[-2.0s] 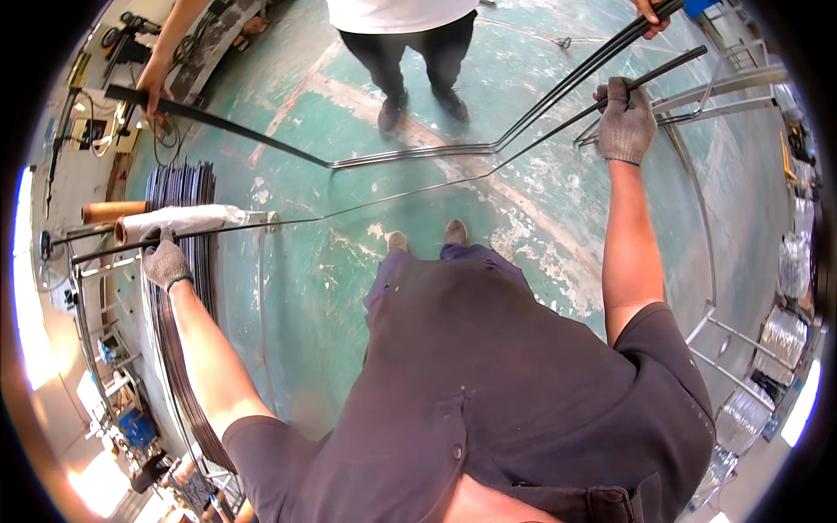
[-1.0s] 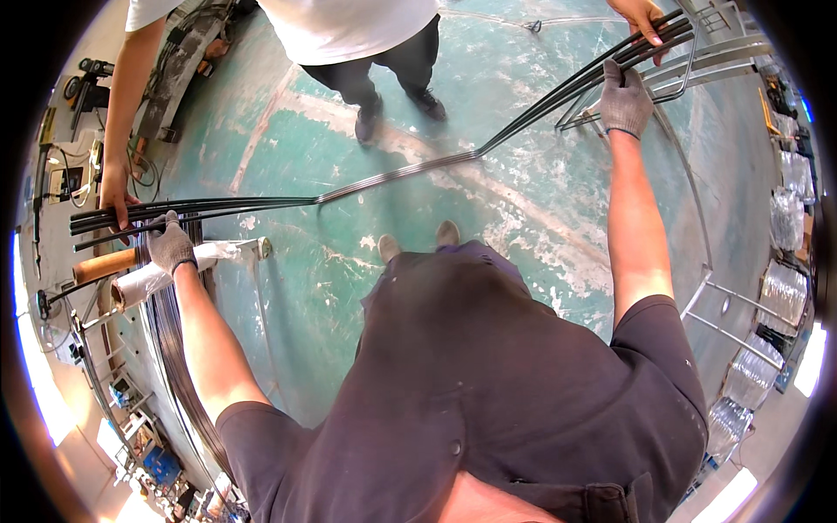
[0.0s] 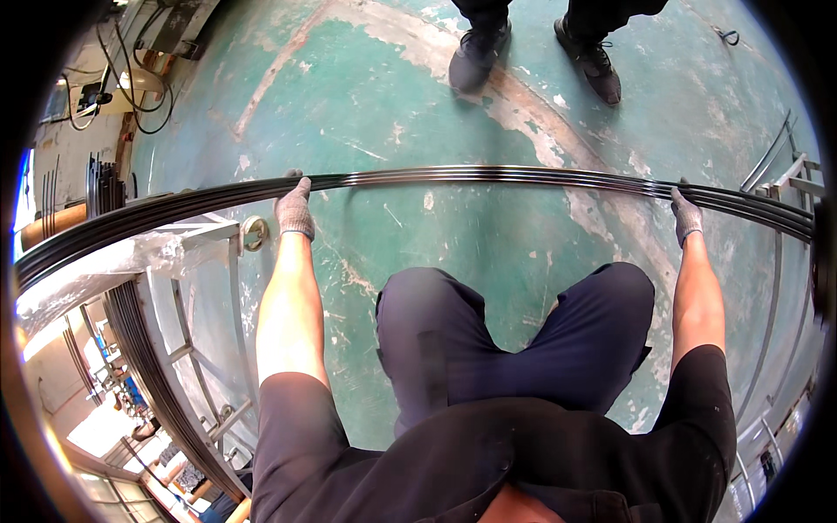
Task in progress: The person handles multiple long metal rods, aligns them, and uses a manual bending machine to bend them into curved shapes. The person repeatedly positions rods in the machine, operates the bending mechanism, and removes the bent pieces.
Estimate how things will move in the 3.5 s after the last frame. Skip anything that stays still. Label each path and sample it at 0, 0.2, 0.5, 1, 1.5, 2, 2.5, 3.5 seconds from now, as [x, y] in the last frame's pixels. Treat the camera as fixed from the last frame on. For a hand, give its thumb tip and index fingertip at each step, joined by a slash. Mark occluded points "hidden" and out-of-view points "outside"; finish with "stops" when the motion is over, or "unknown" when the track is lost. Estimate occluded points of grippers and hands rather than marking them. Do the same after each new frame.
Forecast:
bundle of U-shaped metal rods: [487, 174] [497, 171] [516, 174] [528, 173] [522, 170] [535, 188] [535, 188] [506, 242]
left hand: [304, 179]/[294, 169] [312, 173]/[302, 164] [300, 192]/[288, 174] [295, 181]/[288, 168] [301, 193]/[294, 183] [372, 346]/[370, 327] [328, 468]/[328, 446] unknown
right hand: [673, 187]/[679, 177] [671, 189]/[674, 184] [653, 192]/[661, 178] [652, 197]/[663, 181] [650, 190]/[658, 187] [653, 297]/[664, 280] [699, 446]/[709, 416] unknown

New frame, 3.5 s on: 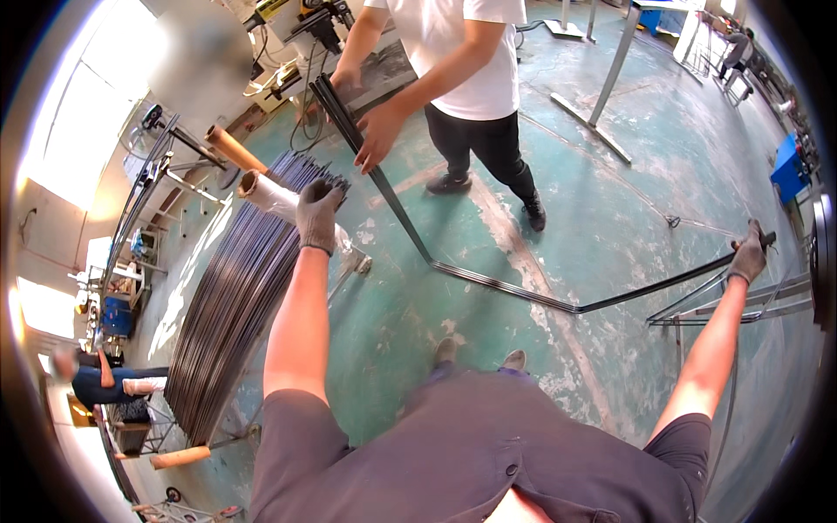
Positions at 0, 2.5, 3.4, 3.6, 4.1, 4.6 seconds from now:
bundle of U-shaped metal rods: [504, 286] [740, 97] [733, 92] [729, 91] [716, 67] [707, 49]
left hand: [337, 189]/[327, 180] [747, 94]/[747, 99] [739, 45]/[739, 48] [724, 27]/[724, 28] [702, 29]/[701, 30] [680, 34]/[678, 36]

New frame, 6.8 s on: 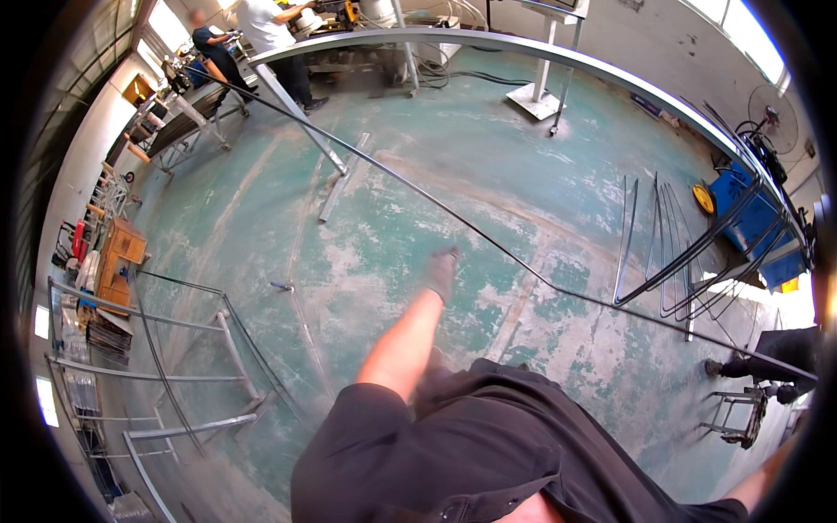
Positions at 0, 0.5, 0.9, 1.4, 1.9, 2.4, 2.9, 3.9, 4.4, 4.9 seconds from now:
thin U-shaped metal rod: hidden [507, 153] [391, 30] [351, 20] [341, 33] [359, 40] [366, 42] [369, 36] [361, 29] [380, 14]
left hand: [460, 253]/[459, 245] [298, 100]/[297, 102] [255, 47]/[253, 48] [258, 40]/[255, 40] [272, 50]/[271, 48] [274, 51]/[272, 50] [270, 54]/[269, 54] [269, 46]/[268, 44] stops

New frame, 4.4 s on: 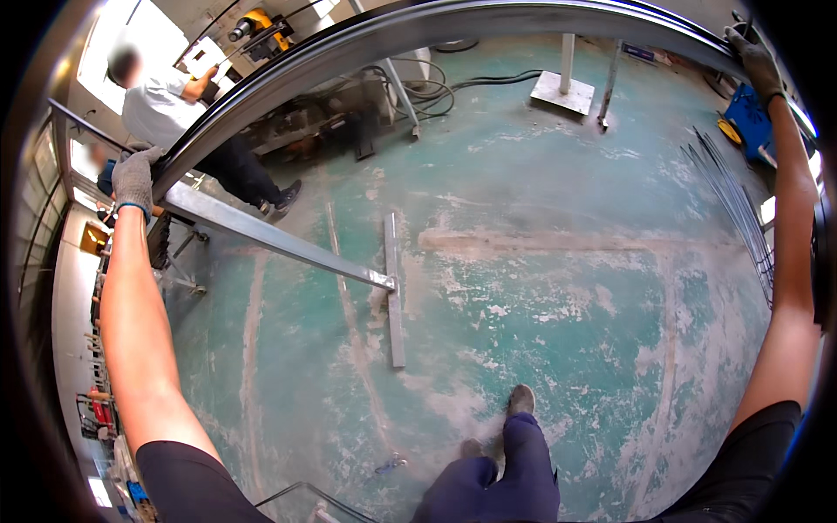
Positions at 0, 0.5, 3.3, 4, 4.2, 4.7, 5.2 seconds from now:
thin U-shaped metal rod: [405, 10] [367, 7] [428, 27] [420, 48] [417, 48] [409, 79] [413, 62]
left hand: [156, 147]/[152, 146] [151, 151]/[147, 148] [166, 153]/[159, 152] [171, 166]/[166, 167] stops

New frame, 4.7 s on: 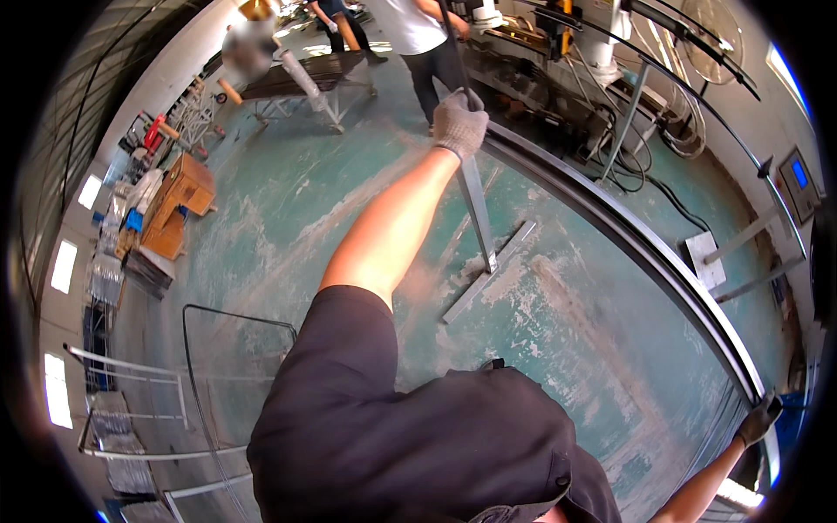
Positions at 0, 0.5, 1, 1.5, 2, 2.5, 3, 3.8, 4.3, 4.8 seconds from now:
thin U-shaped metal rod: [647, 248] [657, 258] [663, 260] [666, 263] [665, 257] [660, 253] [659, 243] [657, 252] stops

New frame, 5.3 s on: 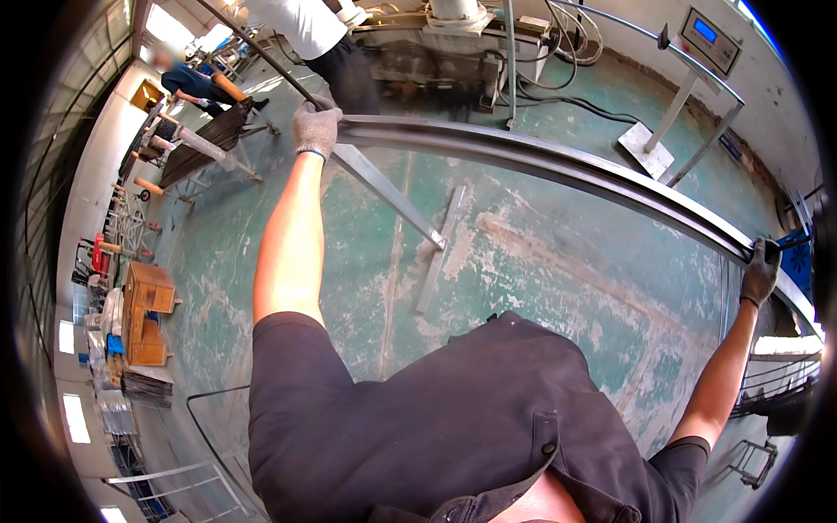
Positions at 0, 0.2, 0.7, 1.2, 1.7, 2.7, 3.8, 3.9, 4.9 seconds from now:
thin U-shaped metal rod: [565, 158] [561, 160] [583, 169] [593, 162] [578, 163] [581, 317] [638, 444] [643, 451] hidden
left hand: [338, 111]/[332, 109] [337, 112]/[331, 109] [326, 107]/[322, 103] [315, 104]/[310, 100] [332, 109]/[324, 106] [343, 268]/[337, 268] [471, 466]/[467, 468] [468, 472]/[462, 474] [627, 398]/[629, 395]
right hand: [762, 240]/[763, 241] [762, 240]/[762, 241] [761, 238]/[764, 241] [757, 236]/[763, 235] [759, 237]/[763, 235] [756, 323]/[755, 319] [773, 411]/[776, 402] [774, 408]/[777, 399] unknown

